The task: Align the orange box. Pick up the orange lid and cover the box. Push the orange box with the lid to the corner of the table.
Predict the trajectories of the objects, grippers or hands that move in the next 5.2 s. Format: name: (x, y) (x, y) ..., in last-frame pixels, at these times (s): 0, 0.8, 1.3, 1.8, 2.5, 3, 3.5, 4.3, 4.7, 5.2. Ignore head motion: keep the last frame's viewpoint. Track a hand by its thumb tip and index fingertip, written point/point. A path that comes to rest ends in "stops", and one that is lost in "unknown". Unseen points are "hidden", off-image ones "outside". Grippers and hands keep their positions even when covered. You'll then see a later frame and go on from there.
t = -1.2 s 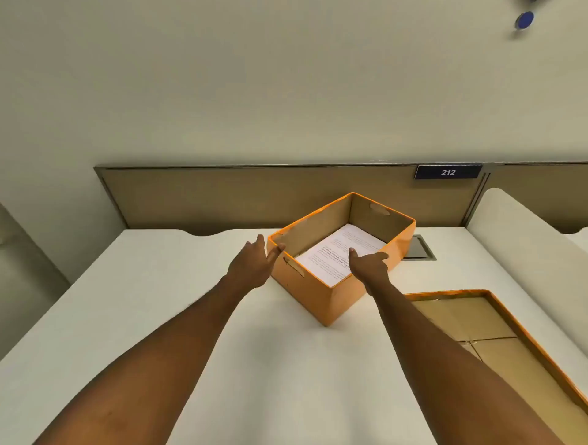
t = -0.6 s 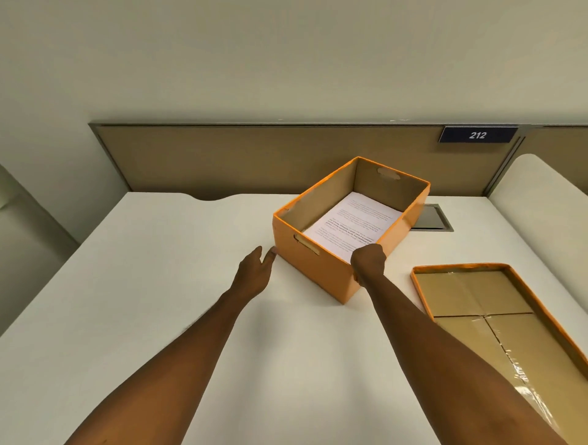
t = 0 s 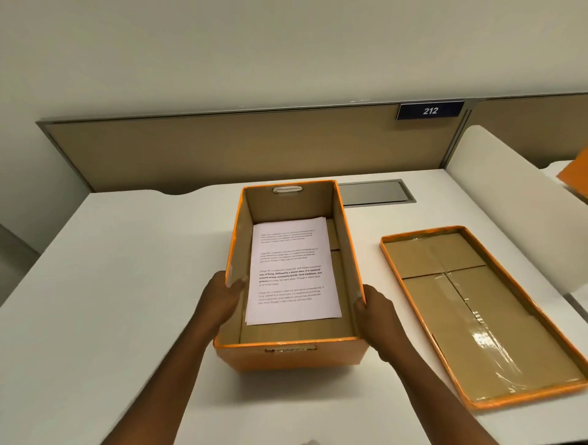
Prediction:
orange cardboard box: (290, 275) (301, 302) (304, 308) (302, 423) (302, 423) (302, 423) (302, 423) (302, 423) (319, 431) (324, 421)
orange box lid: (473, 307) (473, 307) (484, 307) (430, 114) (306, 252) (299, 289) (299, 294) (301, 294) (308, 299) (308, 298)
left hand: (245, 273)/(240, 275) (241, 287)/(228, 284) (259, 290)/(241, 281) (263, 260)/(258, 254) (221, 276)/(227, 269) (232, 307)/(228, 300) (235, 316)/(226, 310) (235, 320)/(230, 316) (226, 317)/(231, 315) (222, 331)/(231, 327)
right hand: (363, 298)/(355, 305) (421, 336)/(439, 333) (440, 342)/(437, 341) (466, 223)/(477, 208) (387, 251)/(372, 280) (356, 288)/(353, 292) (355, 294)/(370, 275) (356, 297)/(372, 280) (364, 315)/(368, 284) (376, 313)/(360, 298)

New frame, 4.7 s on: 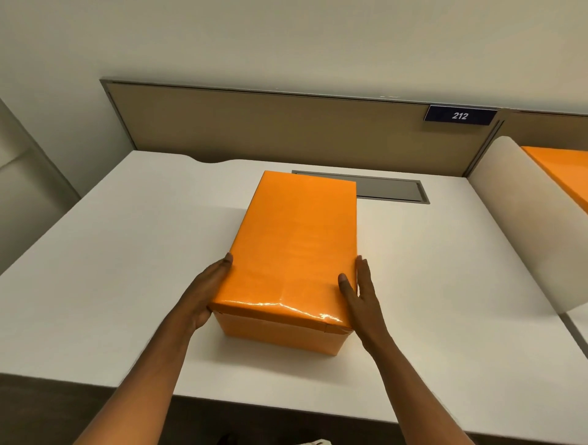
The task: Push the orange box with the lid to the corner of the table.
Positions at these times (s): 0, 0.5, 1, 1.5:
orange cardboard box: (280, 335) (287, 333) (192, 259) (91, 191)
orange box lid: (296, 246) (295, 246) (231, 202) (143, 157)
left hand: (228, 256)/(233, 261) (223, 269)/(231, 269) (158, 220)/(164, 214) (85, 179)/(95, 175)
right hand: (345, 273)/(358, 257) (357, 276)/(350, 269) (277, 221)/(287, 222) (180, 169)/(202, 175)

